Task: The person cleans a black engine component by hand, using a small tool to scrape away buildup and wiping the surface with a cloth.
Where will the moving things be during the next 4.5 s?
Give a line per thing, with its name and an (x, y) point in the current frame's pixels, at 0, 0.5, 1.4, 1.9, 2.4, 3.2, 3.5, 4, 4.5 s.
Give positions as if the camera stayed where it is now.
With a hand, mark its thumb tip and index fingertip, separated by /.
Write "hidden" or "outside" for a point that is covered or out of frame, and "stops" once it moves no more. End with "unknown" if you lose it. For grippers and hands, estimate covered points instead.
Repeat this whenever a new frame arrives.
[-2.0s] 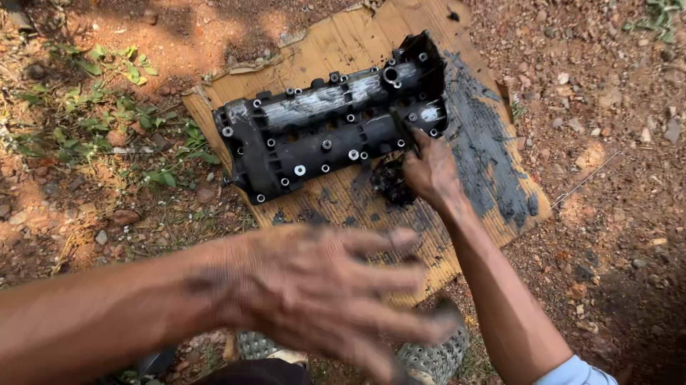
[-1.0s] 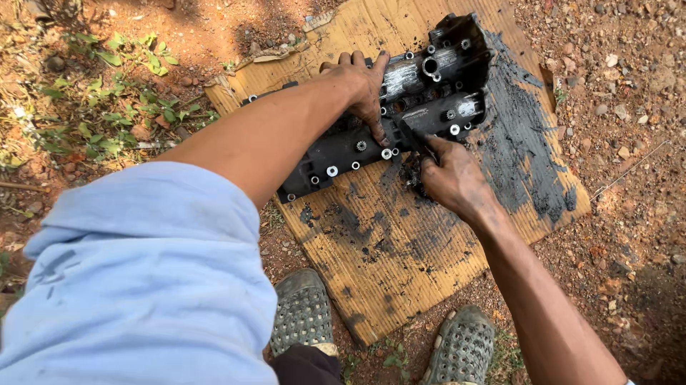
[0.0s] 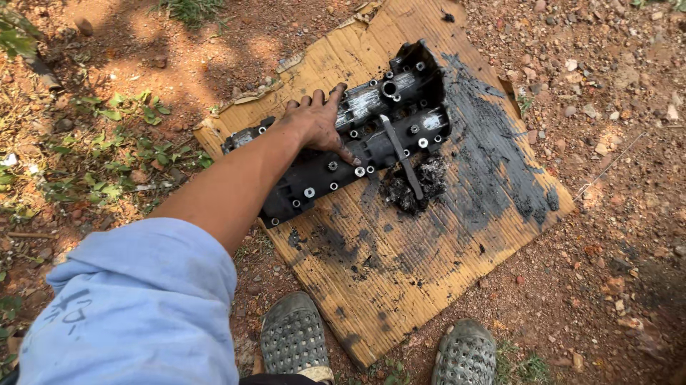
black engine valve cover: (339, 140) (330, 142) (289, 162) (281, 154) (331, 141) (361, 142) (357, 146) (358, 150) (362, 150)
flat metal scraper tool: (403, 158) (403, 158) (354, 168) (360, 186) (426, 136) (425, 96) (395, 124) (397, 129) (400, 141)
left hand: (352, 165)/(340, 83) (347, 170)/(332, 87) (308, 173)/(292, 107) (302, 173)/(280, 100) (354, 163)/(338, 80) (373, 139)/(357, 83) (369, 142)/(363, 91) (375, 150)/(369, 94) (369, 146)/(382, 90)
right hand: (420, 287)/(413, 302) (406, 264)/(394, 266) (370, 190)/(380, 169) (361, 188)/(357, 179) (431, 152)/(432, 127) (431, 127)/(425, 107) (419, 144)/(410, 132) (411, 159)/(404, 137) (420, 161)/(413, 143)

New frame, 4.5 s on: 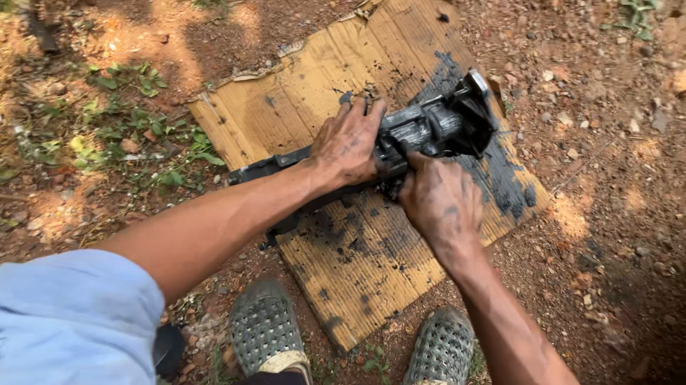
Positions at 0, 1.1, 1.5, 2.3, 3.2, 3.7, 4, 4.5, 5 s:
flat metal scraper tool: (403, 154) (403, 158) (402, 156) (416, 167) (393, 144) (392, 157) (399, 163) (406, 197) (397, 171)
left hand: (369, 157)/(385, 103) (377, 163)/(375, 101) (380, 163)/(373, 107) (381, 170)/(375, 109) (371, 159)/(369, 96) (377, 167)/(372, 109) (368, 151)/(373, 104) (369, 165)/(370, 100) (362, 140)/(369, 105)
right hand: (421, 174)/(414, 156) (415, 183)/(408, 167) (415, 182)/(409, 169) (422, 186)/(413, 158) (406, 166)/(399, 135) (403, 181)/(394, 170) (412, 181)/(405, 160) (402, 193)/(388, 168) (401, 194)/(392, 169)

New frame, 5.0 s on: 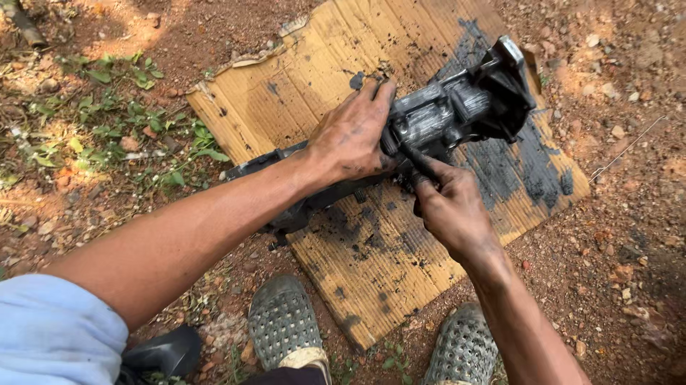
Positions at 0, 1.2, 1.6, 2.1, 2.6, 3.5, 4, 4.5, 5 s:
flat metal scraper tool: (416, 164) (429, 175) (435, 174) (419, 174) (427, 172) (405, 157) (416, 162) (439, 128) (470, 88)
left hand: (378, 127)/(387, 87) (385, 134)/(395, 80) (395, 146)/(397, 77) (382, 130)/(393, 84) (378, 129)/(389, 92) (379, 148)/(389, 83) (384, 140)/(386, 84) (385, 112)/(388, 90) (381, 154)/(387, 81)
right hand: (420, 190)/(410, 160) (428, 193)/(417, 167) (437, 193)/(424, 163) (424, 195)/(416, 159) (439, 196)/(425, 166) (414, 188)/(405, 164) (430, 187)/(419, 154) (441, 163)/(433, 125) (437, 121)/(429, 103)

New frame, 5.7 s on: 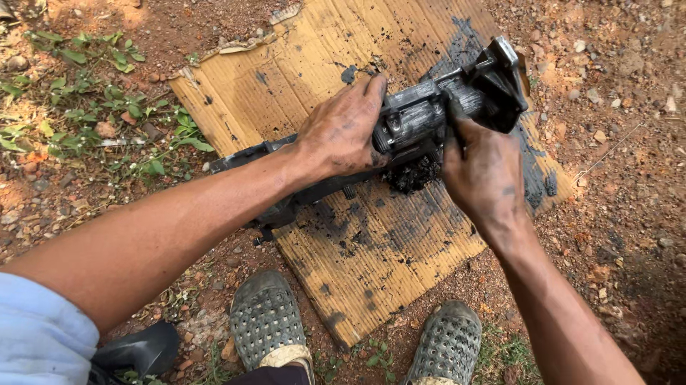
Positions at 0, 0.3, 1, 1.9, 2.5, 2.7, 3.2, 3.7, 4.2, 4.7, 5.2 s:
black engine valve cover: (371, 140) (370, 140) (368, 144) (368, 133) (363, 135) (364, 132) (365, 135) (357, 136) stops
flat metal scraper tool: (452, 115) (426, 149) (412, 130) (409, 124) (452, 105) (493, 59) (463, 111) (429, 119) (466, 99) stops
left hand: (380, 149)/(381, 82) (366, 120)/(378, 96) (369, 145)/(370, 101) (355, 117)/(351, 106) (335, 110)/(353, 81) (341, 114)/(353, 81) (343, 111)/(358, 79) (351, 127)/(370, 71) (355, 129)/(380, 82) (369, 138)/(378, 76) (366, 108)/(383, 82)
right hand: (457, 133)/(457, 116) (434, 148)/(426, 119) (420, 134)/(412, 109) (425, 133)/(417, 101) (457, 115)/(456, 109) (446, 103)/(432, 89) (466, 117)/(465, 111) (445, 134)/(443, 111) (470, 119)/(467, 85) (468, 115)/(460, 89) (467, 125)/(457, 91)

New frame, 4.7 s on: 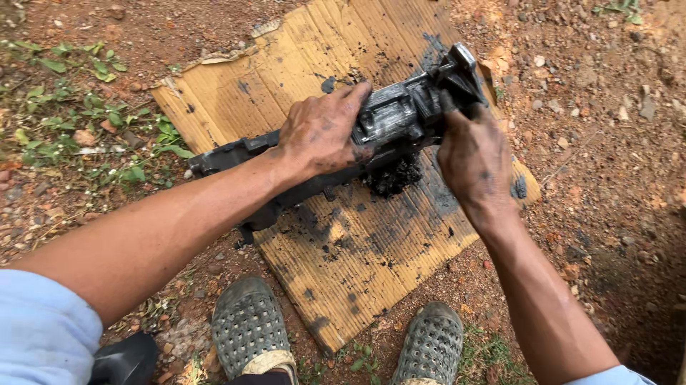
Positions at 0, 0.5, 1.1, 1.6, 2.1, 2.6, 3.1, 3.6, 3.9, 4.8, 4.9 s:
flat metal scraper tool: (445, 103) (445, 105) (432, 113) (428, 96) (501, 52) (421, 34) (437, 27) (437, 24) (506, 28) (452, 94) (443, 96)
left hand: (356, 142)/(363, 82) (351, 113)/(367, 88) (340, 128)/(364, 87) (340, 135)/(363, 89) (371, 159)/(365, 90) (377, 161)/(372, 97) (368, 152)/(374, 88) (381, 156)/(373, 90) (385, 158)/(371, 85) (376, 154)/(374, 84) (368, 149)/(371, 84)
right hand: (449, 118)/(441, 95) (448, 128)/(437, 96) (445, 125)/(433, 101) (439, 117)/(425, 99) (461, 87)/(461, 77) (450, 67)/(425, 68) (464, 57)/(446, 61) (464, 74)/(440, 73) (457, 64)/(451, 41) (463, 119)/(450, 87) (461, 120)/(451, 100)

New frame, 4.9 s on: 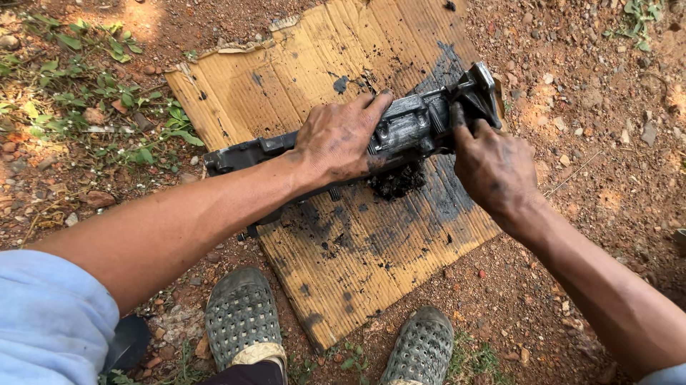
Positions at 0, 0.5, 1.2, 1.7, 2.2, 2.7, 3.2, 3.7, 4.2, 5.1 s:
flat metal scraper tool: (456, 113) (457, 114) (453, 109) (449, 119) (455, 121) (458, 124) (497, 153) (476, 154) (463, 160) (476, 153)
left hand: (377, 157)/(387, 95) (381, 159)/(385, 103) (360, 143)/(392, 93) (370, 157)/(387, 100) (370, 158)/(390, 102) (364, 149)/(390, 105) (360, 155)/(390, 105) (380, 155)/(382, 101) (362, 126)/(379, 97) (373, 112)/(380, 90)
right hand: (471, 138)/(463, 118) (465, 141)/(461, 101) (457, 136)/(451, 107) (460, 137)/(452, 106) (456, 129)/(453, 111) (459, 128)/(460, 135) (485, 128)/(484, 139) (473, 136)/(465, 142) (466, 139)/(455, 149) (479, 137)/(467, 145)

